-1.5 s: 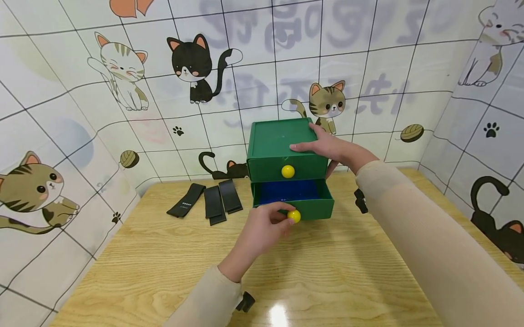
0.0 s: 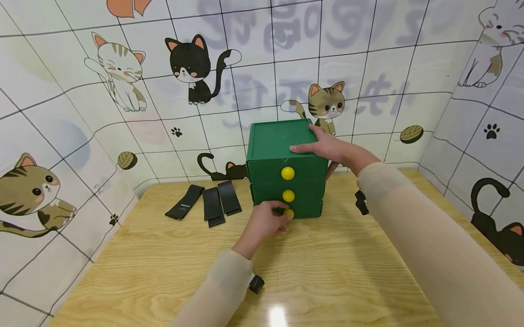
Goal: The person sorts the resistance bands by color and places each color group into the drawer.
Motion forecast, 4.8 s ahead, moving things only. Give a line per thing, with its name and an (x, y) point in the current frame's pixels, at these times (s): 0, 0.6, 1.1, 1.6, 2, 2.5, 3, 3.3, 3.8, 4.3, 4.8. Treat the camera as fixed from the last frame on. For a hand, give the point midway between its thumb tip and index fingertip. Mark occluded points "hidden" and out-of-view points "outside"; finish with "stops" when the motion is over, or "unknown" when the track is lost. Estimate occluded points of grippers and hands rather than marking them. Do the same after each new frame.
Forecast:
green drawer with yellow knob: (293, 211) (292, 211) (292, 211) (292, 214) (291, 218) (293, 226) (294, 234) stops
left hand: (294, 212) (295, 214) (296, 215) (298, 220) (298, 230) (300, 248) (304, 265) (304, 268) (271, 238) (213, 194) (198, 189)

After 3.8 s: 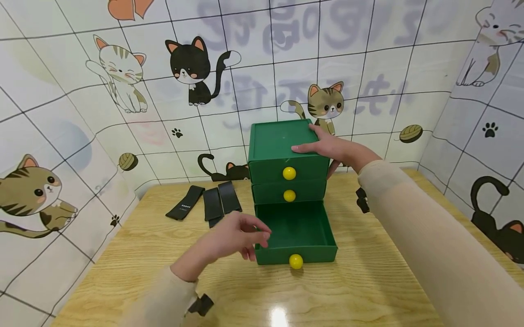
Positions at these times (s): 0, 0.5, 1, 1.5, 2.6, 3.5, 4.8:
black resistance band with white print: (185, 203) (185, 203) (185, 203) (191, 202) (185, 196) (194, 168) (249, 203)
left hand: (271, 237) (213, 194) (198, 189) (199, 189) (184, 180) (189, 154) (250, 183)

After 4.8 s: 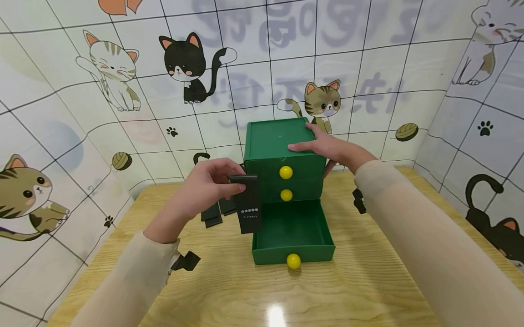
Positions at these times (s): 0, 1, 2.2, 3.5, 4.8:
black resistance band with white print: (248, 204) (267, 237) (266, 230) stops
left hand: (247, 182) (268, 213) (269, 215) (221, 181) (210, 190)

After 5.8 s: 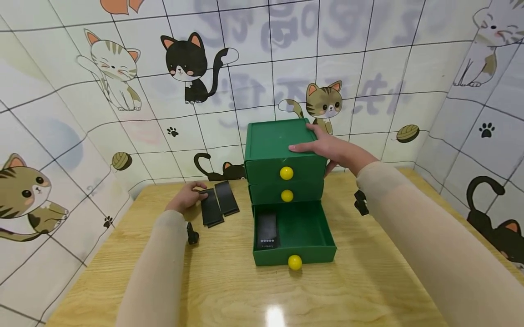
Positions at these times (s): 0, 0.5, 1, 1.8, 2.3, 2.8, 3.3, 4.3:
black resistance band: (211, 207) (211, 207) (211, 208) (211, 189) (231, 192) (254, 205) (291, 236) (292, 236)
left hand: (210, 191) (211, 189) (212, 192) (213, 173) (229, 170) (257, 181) (294, 205) (292, 211)

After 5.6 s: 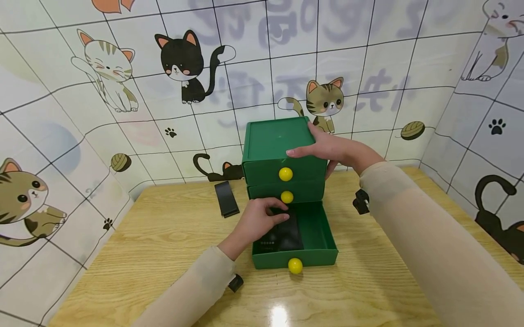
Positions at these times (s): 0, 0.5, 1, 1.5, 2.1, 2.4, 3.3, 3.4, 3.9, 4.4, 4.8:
left hand: (291, 214) (277, 205) (243, 187) (227, 176) (223, 180) (226, 183) (226, 189) stops

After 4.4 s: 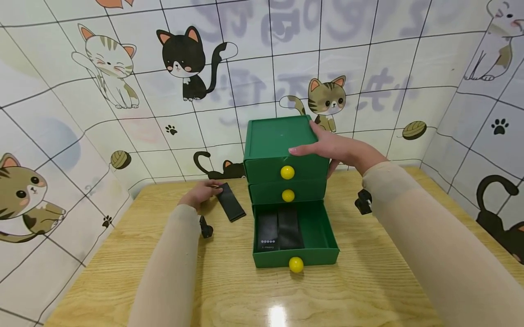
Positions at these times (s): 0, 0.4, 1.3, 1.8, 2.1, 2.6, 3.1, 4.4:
black resistance band: (231, 203) (230, 203) (229, 194) (231, 169) (240, 175) hidden (279, 218) (331, 236)
left hand: (226, 187) (226, 188) (223, 178) (223, 158) (225, 162) (234, 172) (278, 195) (322, 203)

